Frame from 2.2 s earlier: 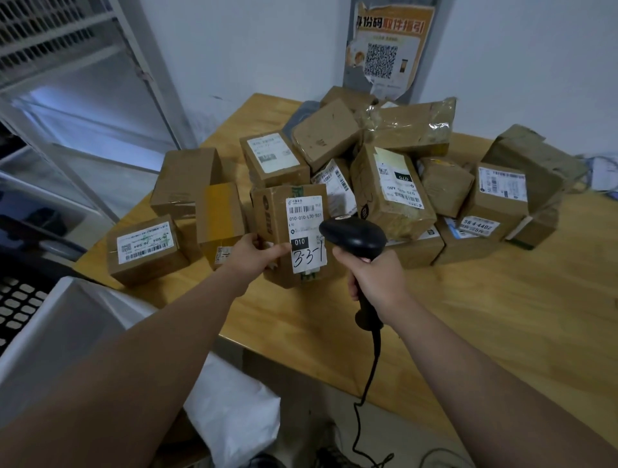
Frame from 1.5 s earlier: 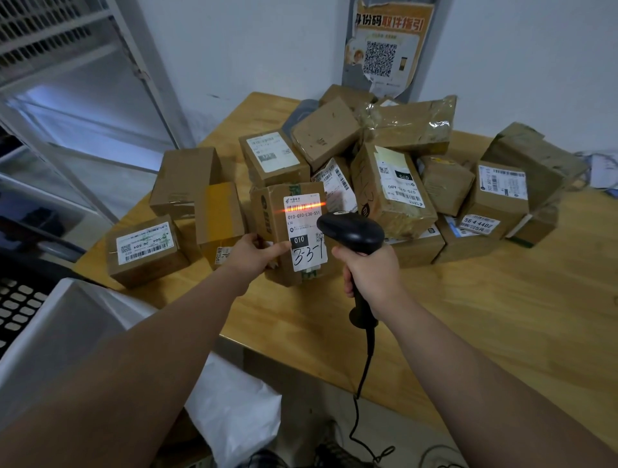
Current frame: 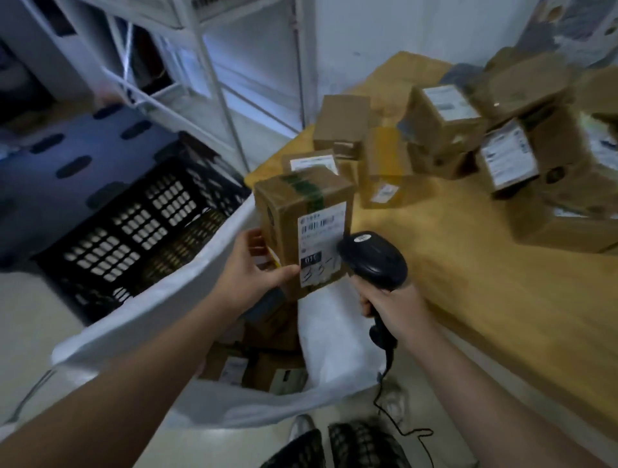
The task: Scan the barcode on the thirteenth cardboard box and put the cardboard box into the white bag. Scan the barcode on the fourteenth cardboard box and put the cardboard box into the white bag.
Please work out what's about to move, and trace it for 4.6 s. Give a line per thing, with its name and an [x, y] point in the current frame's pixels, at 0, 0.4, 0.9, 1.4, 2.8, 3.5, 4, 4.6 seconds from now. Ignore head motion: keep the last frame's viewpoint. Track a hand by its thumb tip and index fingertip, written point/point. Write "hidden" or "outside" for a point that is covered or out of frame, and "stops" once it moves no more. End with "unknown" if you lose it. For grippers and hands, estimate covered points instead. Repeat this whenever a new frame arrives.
black handheld barcode scanner: [375, 270] [334, 318] [342, 318] [355, 315] [531, 191] [551, 231] [535, 233] [551, 248]
cardboard box with green tape: [305, 230] [271, 324] [306, 313] [301, 337] stops
cardboard box with yellow tape: [385, 166] [385, 166] [385, 166] [385, 166] [389, 161] [469, 213] [476, 232] [488, 229]
left hand: [300, 268]/[270, 232] [278, 328]/[254, 318] [319, 327]/[290, 316] [296, 321]/[286, 308] [415, 167]/[377, 144] [473, 208]/[439, 196] [477, 216]/[446, 202] [489, 220]/[460, 230]
right hand: [352, 281]/[360, 289] [321, 331]/[325, 319] [336, 331]/[341, 314] [345, 330]/[354, 320] [507, 196]/[506, 200] [520, 233]/[530, 233] [511, 240]/[510, 241] [526, 257]/[531, 265]

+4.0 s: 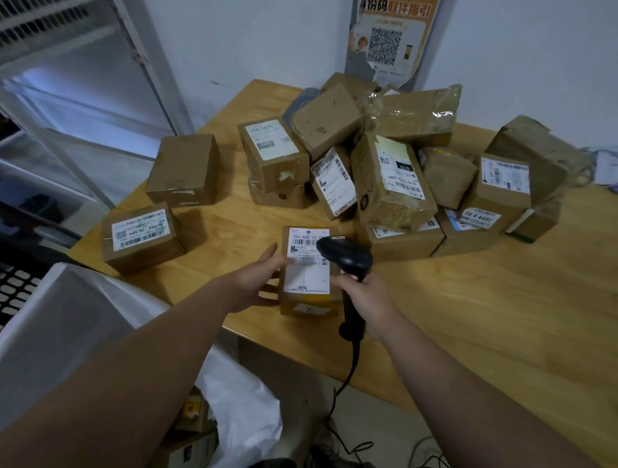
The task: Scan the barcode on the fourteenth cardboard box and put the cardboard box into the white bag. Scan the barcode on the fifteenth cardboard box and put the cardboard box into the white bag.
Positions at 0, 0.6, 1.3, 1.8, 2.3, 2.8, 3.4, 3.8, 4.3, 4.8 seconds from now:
black handheld barcode scanner: [349, 266] [364, 279] [357, 259] [354, 256] [318, 265] [151, 388] [155, 407] [158, 406] [191, 336] [233, 239]
cardboard box with yellow tape: [309, 270] [312, 269] [294, 234] [294, 233] [277, 238] [92, 387] [119, 459] outside stops
left hand: [298, 260]/[281, 243] [305, 264]/[294, 272] [295, 244]/[283, 234] [295, 245]/[283, 234] [279, 252]/[265, 244] [91, 413]/[81, 373] outside/[110, 422] [138, 431]/[121, 417] [145, 379]/[146, 354] [170, 233]/[148, 211]
right hand: [329, 278]/[331, 278] [347, 292]/[351, 300] [337, 264]/[345, 288] [335, 263]/[342, 283] [296, 275]/[302, 290] [133, 415]/[140, 420] [143, 425]/[148, 424] [146, 425]/[155, 414] [177, 355]/[185, 370] [213, 251]/[224, 248]

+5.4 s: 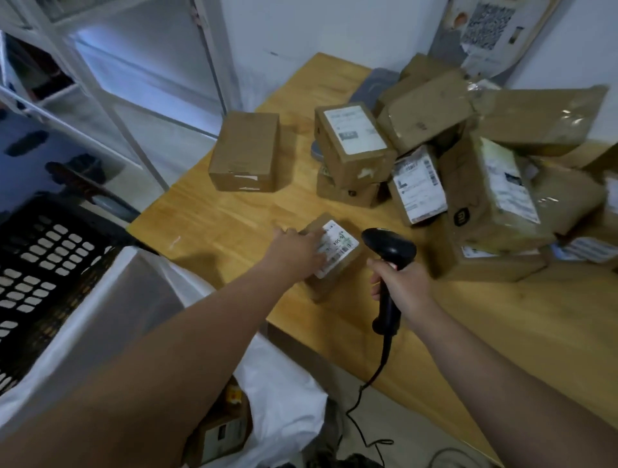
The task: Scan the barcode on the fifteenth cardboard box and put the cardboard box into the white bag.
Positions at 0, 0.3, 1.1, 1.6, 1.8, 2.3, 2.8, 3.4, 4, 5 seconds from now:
black handheld barcode scanner: [389, 261] [431, 270] [428, 288] [434, 275] [440, 275] [438, 271] [443, 274] [418, 277] [215, 385] [256, 397]
small cardboard box with white label: [328, 251] [361, 249] [378, 265] [377, 233] [372, 231] [371, 229] [373, 231] [355, 232] [151, 393] [202, 448]
left hand: [320, 250]/[317, 231] [366, 254]/[350, 250] [389, 283]/[340, 241] [380, 260]/[358, 200] [368, 257]/[349, 202] [364, 254]/[345, 202] [366, 254]/[344, 200] [352, 263]/[309, 209] [147, 420]/[131, 356] [199, 385]/[195, 379]
right hand: [368, 263]/[370, 275] [406, 271]/[407, 277] [401, 289]/[404, 287] [408, 278]/[418, 300] [410, 274]/[428, 302] [413, 273]/[423, 288] [416, 278]/[429, 296] [389, 279]/[405, 304] [199, 403]/[206, 426] [247, 415]/[256, 419]

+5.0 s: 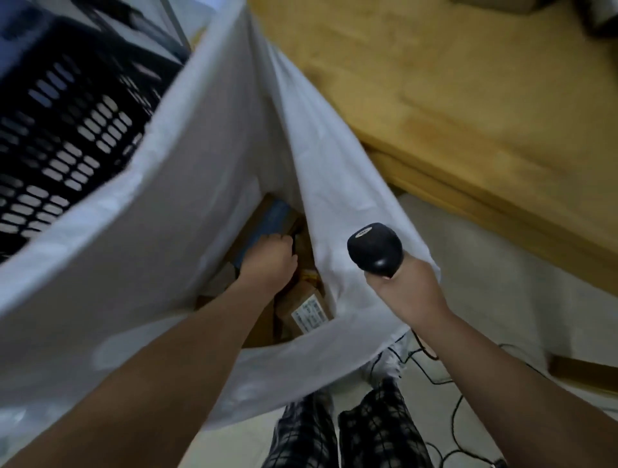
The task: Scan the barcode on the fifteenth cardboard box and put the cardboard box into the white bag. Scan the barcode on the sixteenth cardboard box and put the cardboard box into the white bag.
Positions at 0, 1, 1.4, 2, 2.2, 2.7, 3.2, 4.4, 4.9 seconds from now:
black handheld barcode scanner: [376, 251] outside outside outside outside outside outside outside outside
left hand: [293, 249]/[285, 246] outside outside outside outside outside outside outside outside
right hand: [365, 270]/[379, 273] outside outside outside outside outside outside outside outside

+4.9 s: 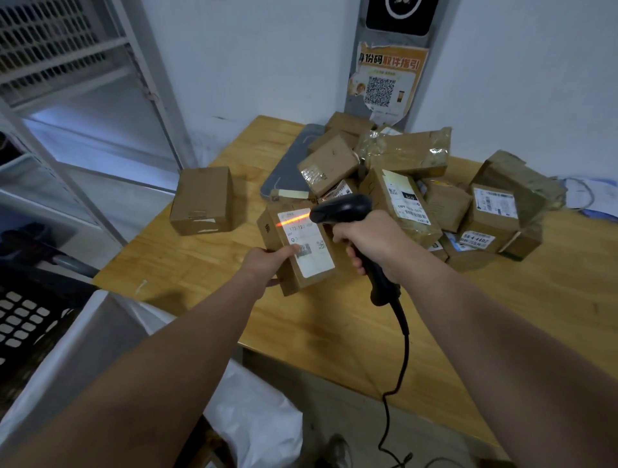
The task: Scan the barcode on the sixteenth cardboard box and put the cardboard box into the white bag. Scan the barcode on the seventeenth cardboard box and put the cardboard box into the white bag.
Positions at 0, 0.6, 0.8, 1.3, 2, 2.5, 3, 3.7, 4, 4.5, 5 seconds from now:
black handheld barcode scanner: [350, 218] [297, 250] [247, 298] [184, 411] [169, 429] [281, 340] [437, 263] [489, 232] [473, 215] [444, 221] [447, 248]
cardboard box with glossy pale label: [297, 244] [262, 266] [203, 318] [122, 451] outside stops
cardboard box with 070 label and yellow note: [402, 206] [402, 206] [402, 206] [402, 206] [402, 206] [402, 206] [402, 206] [393, 206] [366, 200] [375, 251] [386, 241]
left hand: [296, 247]/[282, 250] [258, 271]/[237, 271] [191, 333]/[170, 313] outside/[105, 431] [137, 455]/[136, 442] [211, 337]/[211, 326] [359, 264]/[348, 249] [396, 199]/[360, 203] [354, 179]/[321, 167] [394, 206]/[390, 172] [377, 244]/[369, 235]
right hand: [334, 235]/[336, 239] [277, 267]/[286, 277] [226, 316]/[235, 329] [169, 436]/[176, 442] [158, 448]/[164, 448] [269, 357]/[275, 374] [416, 267]/[420, 284] [469, 237]/[474, 252] [447, 220]/[454, 229] [418, 250]/[414, 219] [419, 239]/[413, 238]

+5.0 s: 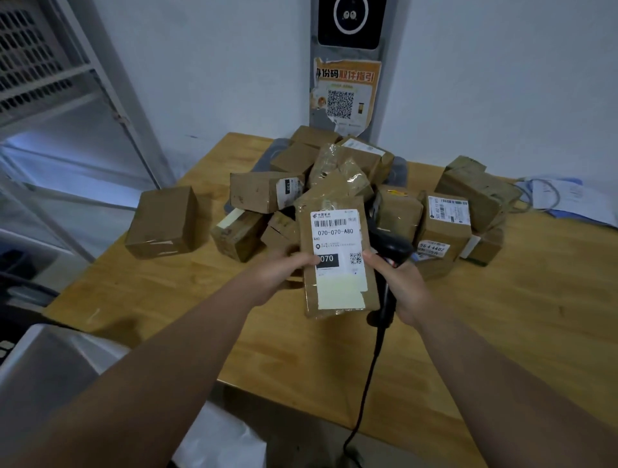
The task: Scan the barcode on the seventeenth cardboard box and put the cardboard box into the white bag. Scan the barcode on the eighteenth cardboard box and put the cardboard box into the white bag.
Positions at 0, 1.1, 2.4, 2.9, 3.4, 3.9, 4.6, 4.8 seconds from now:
black handheld barcode scanner: [389, 262] [297, 288] [243, 348] [161, 411] [167, 421] [189, 389] [379, 304] [410, 293]
cardboard box with 070 label and yellow note: [337, 256] [252, 276] [176, 354] [106, 439] outside outside hidden hidden
left hand: [320, 261]/[316, 252] [244, 285]/[228, 273] [179, 375]/[130, 362] [108, 460]/[55, 450] [147, 454]/[117, 443] [131, 413]/[132, 396] [318, 293]/[315, 274] [360, 283]/[348, 247]
right hand: [360, 254]/[358, 253] [280, 297]/[286, 310] [227, 368]/[237, 376] [156, 438]/[163, 443] [160, 448]/[165, 444] [182, 412]/[184, 420] [362, 312]/[367, 319] [393, 299]/[396, 307]

